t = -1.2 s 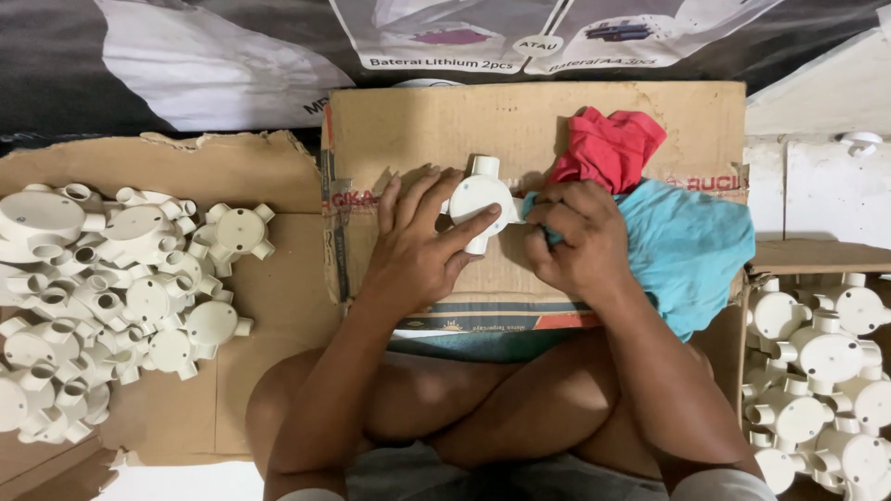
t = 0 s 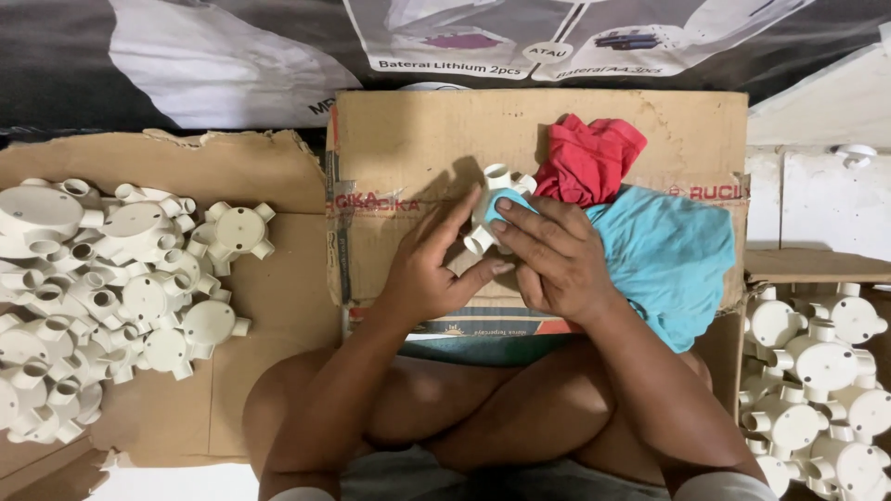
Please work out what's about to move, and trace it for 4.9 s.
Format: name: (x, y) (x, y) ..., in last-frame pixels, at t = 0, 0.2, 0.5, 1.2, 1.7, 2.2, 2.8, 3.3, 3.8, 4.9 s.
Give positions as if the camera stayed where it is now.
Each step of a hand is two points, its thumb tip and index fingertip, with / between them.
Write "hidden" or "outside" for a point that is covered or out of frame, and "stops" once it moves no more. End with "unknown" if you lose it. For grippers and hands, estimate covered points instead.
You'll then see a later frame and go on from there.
white round plastic junction box: (498, 209) (494, 208) (491, 212) (483, 211) (492, 219) (494, 220) (482, 214) (497, 213) (496, 227) (483, 230)
light blue cloth: (659, 257) (660, 255) (655, 258) (656, 259) (662, 258) (666, 257) (660, 258) (673, 255) (678, 270) (655, 274)
left hand: (507, 260)/(478, 181) (488, 242)/(468, 184) (494, 242)/(490, 193) (507, 255)/(465, 187) (501, 246)/(471, 219) (511, 265)/(486, 207) (515, 260)/(473, 196) (493, 255)/(483, 196) (503, 282)/(479, 218) (494, 272)/(468, 208)
right hand: (524, 251)/(491, 227) (522, 235)/(492, 204) (515, 249)/(478, 237) (514, 245)/(485, 231) (526, 226)/(495, 221) (529, 216)/(500, 207) (516, 237)/(489, 230) (531, 221)/(504, 214) (536, 219)/(514, 208) (508, 256)/(489, 242)

